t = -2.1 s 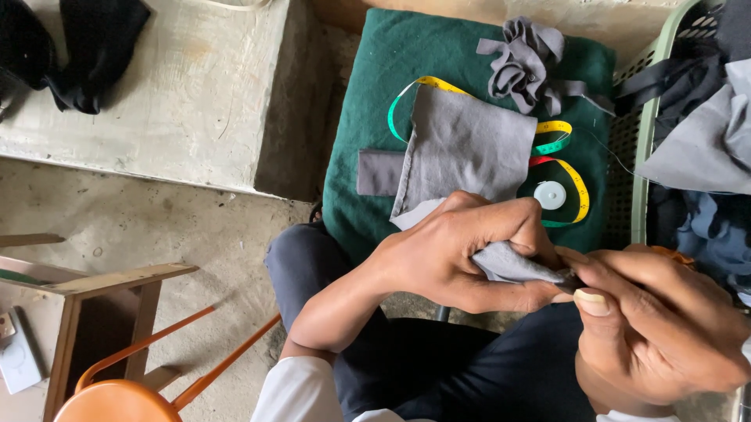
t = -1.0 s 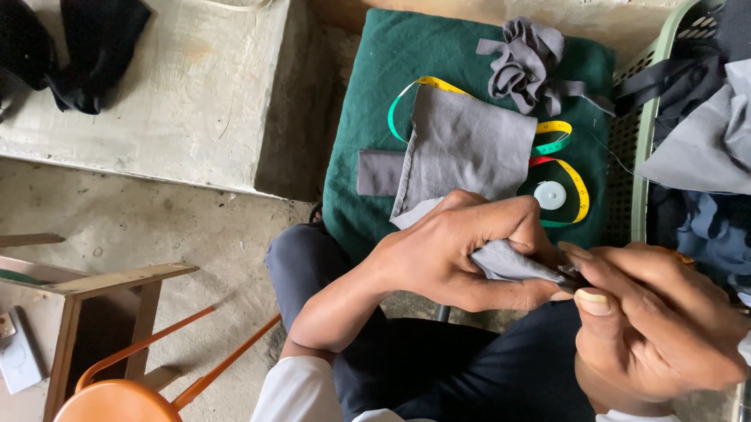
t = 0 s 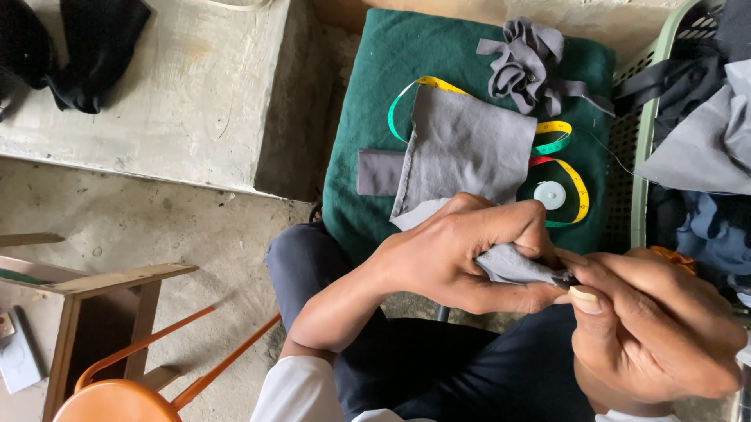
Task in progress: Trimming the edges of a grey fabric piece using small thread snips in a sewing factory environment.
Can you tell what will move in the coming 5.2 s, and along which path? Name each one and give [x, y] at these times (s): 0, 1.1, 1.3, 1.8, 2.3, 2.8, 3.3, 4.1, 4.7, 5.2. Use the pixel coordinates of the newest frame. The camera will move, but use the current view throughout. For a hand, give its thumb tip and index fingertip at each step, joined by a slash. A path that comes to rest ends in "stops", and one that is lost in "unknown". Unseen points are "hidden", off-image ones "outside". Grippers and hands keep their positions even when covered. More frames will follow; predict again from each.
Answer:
small metal thread snips: [567, 279] [570, 281] [568, 274] [566, 272] [563, 271] [564, 271] [567, 275] [561, 276] [555, 269] [559, 266]
left hand: [557, 295]/[507, 258] [555, 297]/[505, 258] [554, 288]/[506, 253] [556, 284]/[515, 257] [555, 285]/[513, 257] [555, 284]/[511, 257] [556, 290]/[509, 258] [556, 285]/[516, 260] [556, 285]/[524, 260] [555, 283]/[521, 255]
right hand: [596, 286]/[581, 258] [597, 291]/[582, 259] [591, 285]/[582, 249] [591, 287]/[585, 254] [588, 285]/[588, 261] [588, 289]/[586, 257] [588, 290]/[588, 261] [583, 287]/[583, 264] [579, 287]/[579, 256] [573, 285]/[579, 249]

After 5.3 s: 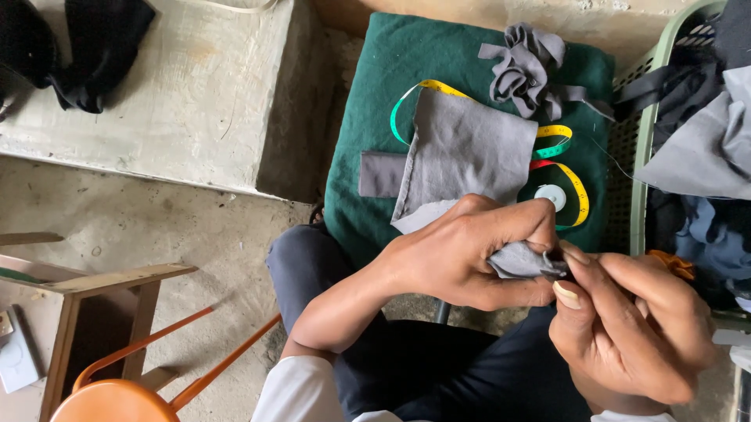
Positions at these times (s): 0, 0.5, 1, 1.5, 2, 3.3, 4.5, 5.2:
grey fabric piece: [516, 260] [517, 262] [517, 263] [518, 263] [519, 259] [521, 244] [526, 243] [520, 240]
small metal thread snips: [561, 268] [564, 272] [557, 270] [555, 269] [575, 287] [640, 286] [627, 293] [650, 356]
left hand: [557, 283]/[525, 255] [555, 287]/[529, 257] [562, 286]/[528, 260] [562, 287]/[531, 259] [562, 284]/[520, 251] [557, 272]/[516, 234] [558, 269]/[527, 233] [551, 262]/[522, 231]
right hand: [577, 285]/[581, 252] [576, 291]/[582, 252] [579, 284]/[579, 258] [575, 287]/[578, 254] [597, 302]/[597, 262] [590, 318]/[615, 229] [546, 261]/[577, 215] [576, 298]/[566, 288]

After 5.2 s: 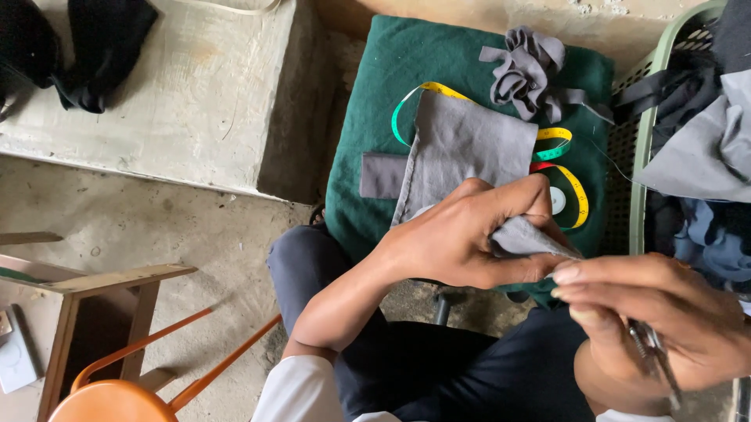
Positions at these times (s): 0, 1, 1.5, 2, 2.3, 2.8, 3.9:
grey fabric piece: [522, 239] [568, 243] [535, 217] [518, 221] [520, 225] [519, 225] [514, 222]
small metal thread snips: [651, 354] [737, 301] [690, 288] [635, 270] [633, 270] [652, 265] [642, 290]
left hand: [554, 261]/[525, 230] [524, 211]/[500, 215] [545, 225]/[499, 206] [552, 250]/[514, 214] [561, 256]/[518, 215] [565, 261]/[517, 214] [555, 260]/[510, 211]
right hand: [578, 296]/[567, 287] [686, 244]/[685, 237] [625, 245]/[624, 251] [549, 242]/[569, 230] [574, 221]/[578, 235] [588, 222]/[585, 236] [565, 234]/[571, 235]

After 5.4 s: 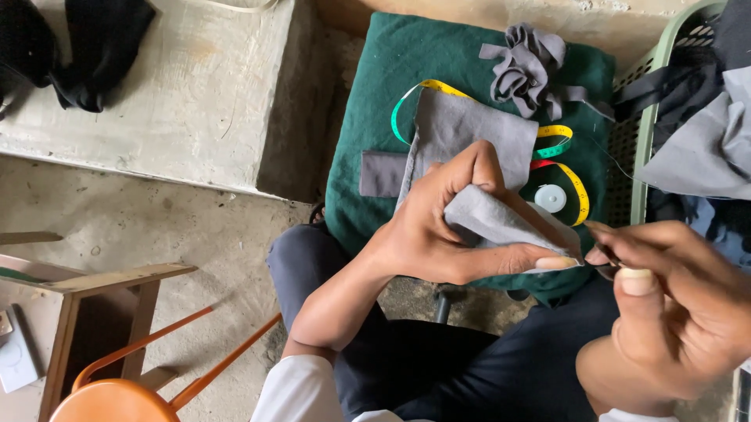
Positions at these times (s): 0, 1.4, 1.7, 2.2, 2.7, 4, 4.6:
grey fabric piece: [502, 225] [497, 235] [497, 234] [499, 236] [498, 235] [500, 235] [503, 240]
small metal thread snips: [608, 265] [577, 269] [575, 272] [572, 265] [573, 263] [594, 281] [649, 330]
left hand: [539, 255]/[479, 212] [547, 274]/[485, 223] [548, 272]/[483, 221] [553, 278]/[486, 226] [548, 276]/[492, 229] [546, 268]/[492, 226] [548, 263]/[483, 230]
right hand: [634, 268]/[622, 248] [603, 272]/[586, 251] [604, 270]/[586, 250] [597, 274]/[583, 248] [598, 265]/[583, 248] [634, 283]/[603, 244] [600, 291]/[605, 274]

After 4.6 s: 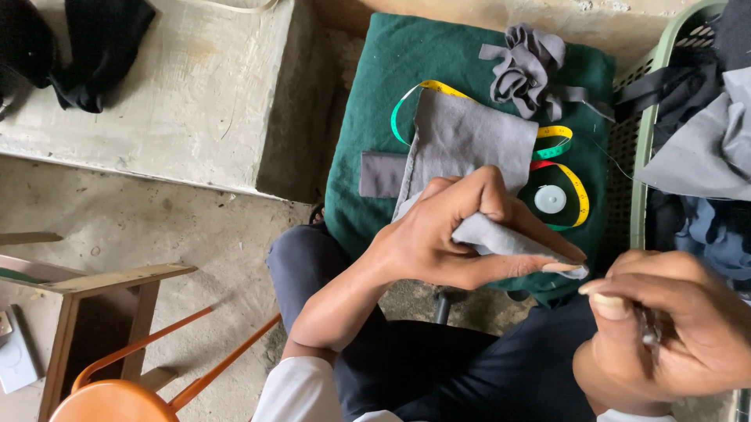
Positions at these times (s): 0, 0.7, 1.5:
grey fabric piece: [502, 240] [506, 235] [541, 224]
small metal thread snips: [649, 329] [638, 298] [660, 230]
left hand: [547, 263]/[482, 230] [561, 265]/[494, 225] [555, 195]/[509, 202]
right hand: [600, 290]/[604, 274] [570, 288]/[614, 239] [622, 211]/[604, 230]

